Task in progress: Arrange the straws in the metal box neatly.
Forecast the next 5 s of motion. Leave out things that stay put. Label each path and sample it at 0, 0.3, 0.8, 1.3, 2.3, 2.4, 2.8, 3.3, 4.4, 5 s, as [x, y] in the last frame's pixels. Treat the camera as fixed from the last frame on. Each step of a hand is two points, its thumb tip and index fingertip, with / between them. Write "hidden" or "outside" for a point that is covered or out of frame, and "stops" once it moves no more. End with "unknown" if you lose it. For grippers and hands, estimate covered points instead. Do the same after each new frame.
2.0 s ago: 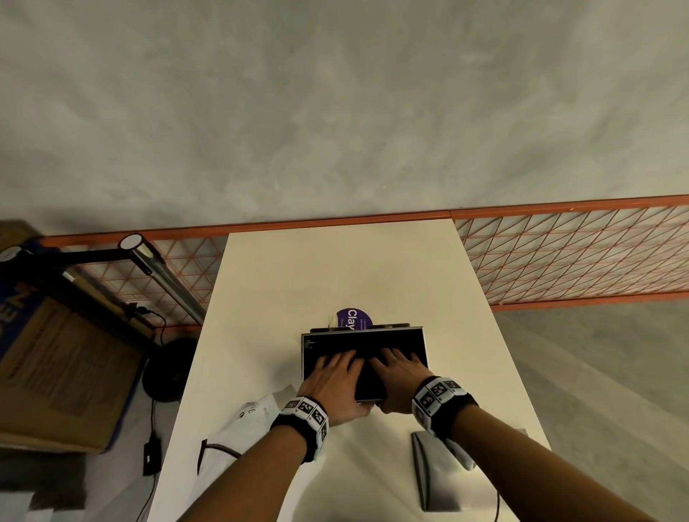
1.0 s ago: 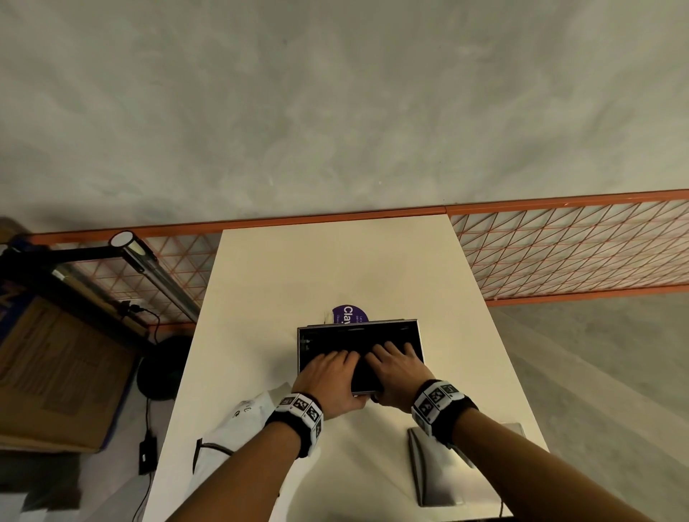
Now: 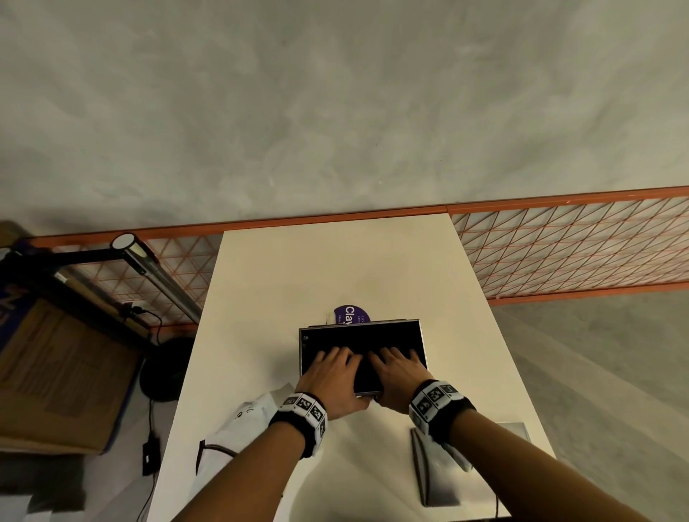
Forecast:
left hand: [370, 397]/[360, 357] [373, 398]/[363, 353] [371, 397]/[361, 353] [370, 396]/[360, 360] [373, 389]/[361, 355] [373, 389]/[365, 351] [370, 389]/[361, 355] [373, 388]/[362, 363] [370, 395]/[359, 373] [370, 394]/[362, 363]
right hand: [377, 393]/[370, 353] [378, 397]/[368, 355] [377, 395]/[369, 353] [379, 396]/[373, 361] [380, 401]/[369, 366] [377, 398]/[370, 366] [375, 390]/[370, 356] [376, 397]/[367, 367] [376, 403]/[368, 372] [372, 398]/[362, 359]

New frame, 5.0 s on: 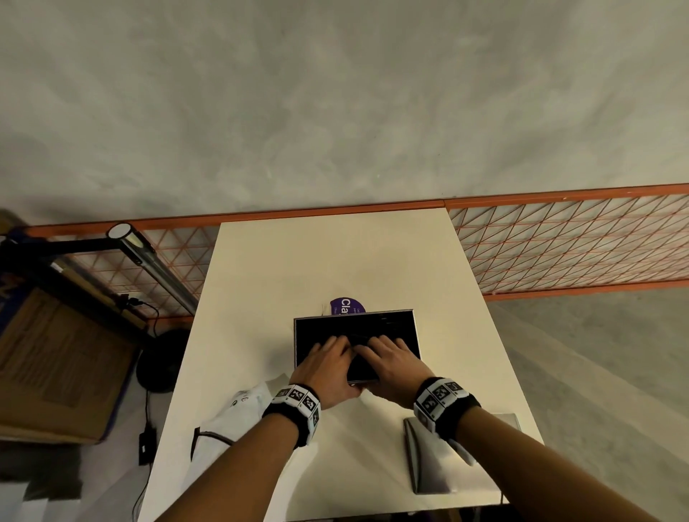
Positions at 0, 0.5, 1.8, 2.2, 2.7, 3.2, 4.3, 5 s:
left hand: [364, 384]/[357, 353] [356, 378]/[350, 366] [352, 381]/[353, 366] [352, 383]/[351, 368] [352, 382]/[353, 363] [352, 385]/[349, 372] [356, 393]/[347, 378] [355, 387]/[344, 377]
right hand: [366, 388]/[356, 350] [369, 382]/[358, 341] [370, 384]/[358, 364] [372, 381]/[359, 370] [374, 384]/[360, 369] [373, 388]/[358, 366] [360, 400]/[355, 386] [363, 394]/[360, 383]

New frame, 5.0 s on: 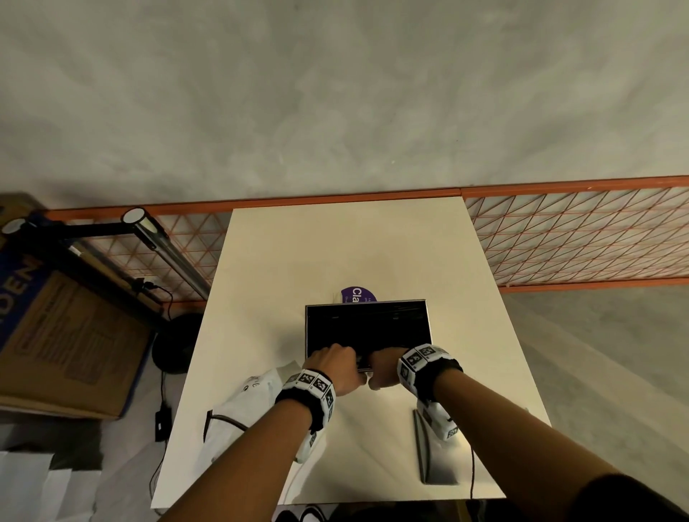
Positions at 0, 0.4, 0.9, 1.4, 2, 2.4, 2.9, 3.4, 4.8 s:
bunch of black straws: [368, 332] [368, 331] [367, 319] [366, 320] [367, 334] [367, 336] [367, 343] stops
left hand: [365, 377]/[353, 367] [366, 375]/[350, 366] [361, 363]/[351, 355] [375, 360]/[362, 311] [366, 372]/[360, 339] [375, 370]/[357, 336] [368, 373]/[359, 327] [365, 374]/[356, 335] [363, 377]/[356, 328]
right hand: [373, 384]/[369, 373] [371, 381]/[367, 371] [374, 363]/[365, 354] [358, 362]/[363, 301] [368, 380]/[371, 340] [359, 383]/[356, 315] [356, 378]/[360, 325] [343, 331]/[352, 316] [344, 320]/[352, 316]

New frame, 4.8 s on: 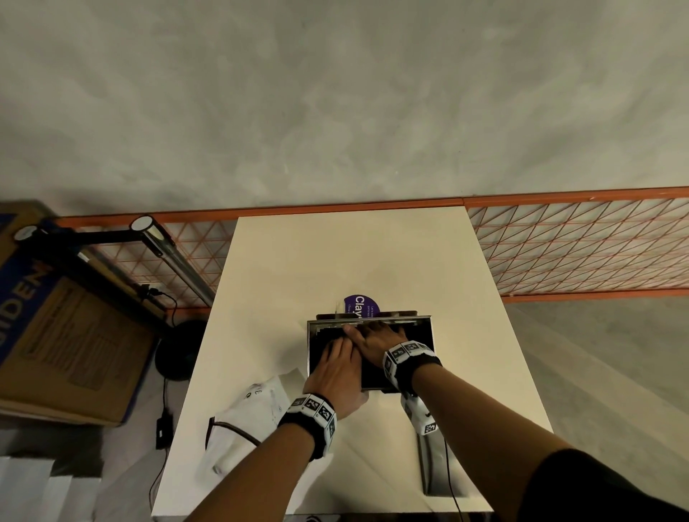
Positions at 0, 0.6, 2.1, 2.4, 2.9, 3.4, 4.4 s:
rectangular metal box: [369, 353] [370, 350] [371, 341] [370, 339] [370, 338] [379, 332] [370, 343]
bunch of black straws: [369, 356] [370, 355] [369, 331] [370, 326] [368, 324] [377, 318] [369, 332]
left hand: [366, 386]/[359, 336] [373, 385]/[361, 330] [368, 362]/[362, 327] [369, 371]/[365, 335] [315, 330]/[309, 338] [315, 333]/[314, 336] [311, 348]/[304, 327]
right hand: [347, 328]/[355, 324] [349, 363]/[364, 335] [360, 354]/[365, 318] [365, 369]/[368, 335] [428, 328]/[428, 335] [441, 310]/[440, 314] [399, 332]/[406, 327]

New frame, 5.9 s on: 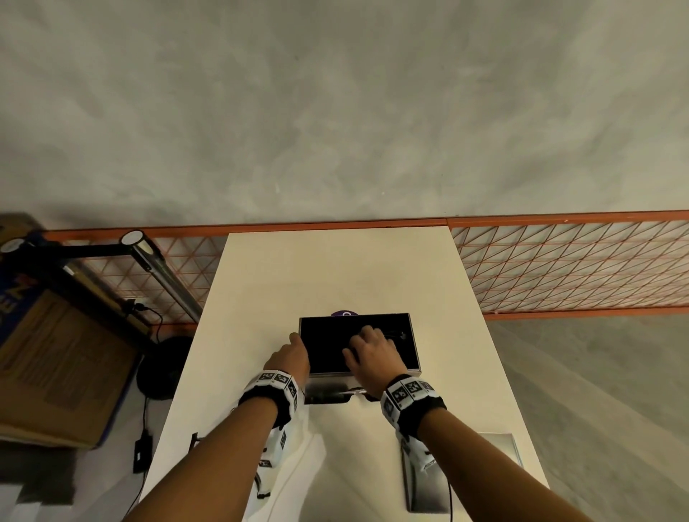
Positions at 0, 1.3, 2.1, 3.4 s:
right hand: [344, 349]/[353, 347] [407, 336]/[417, 317] [355, 344]/[349, 336] [407, 333]/[408, 330]

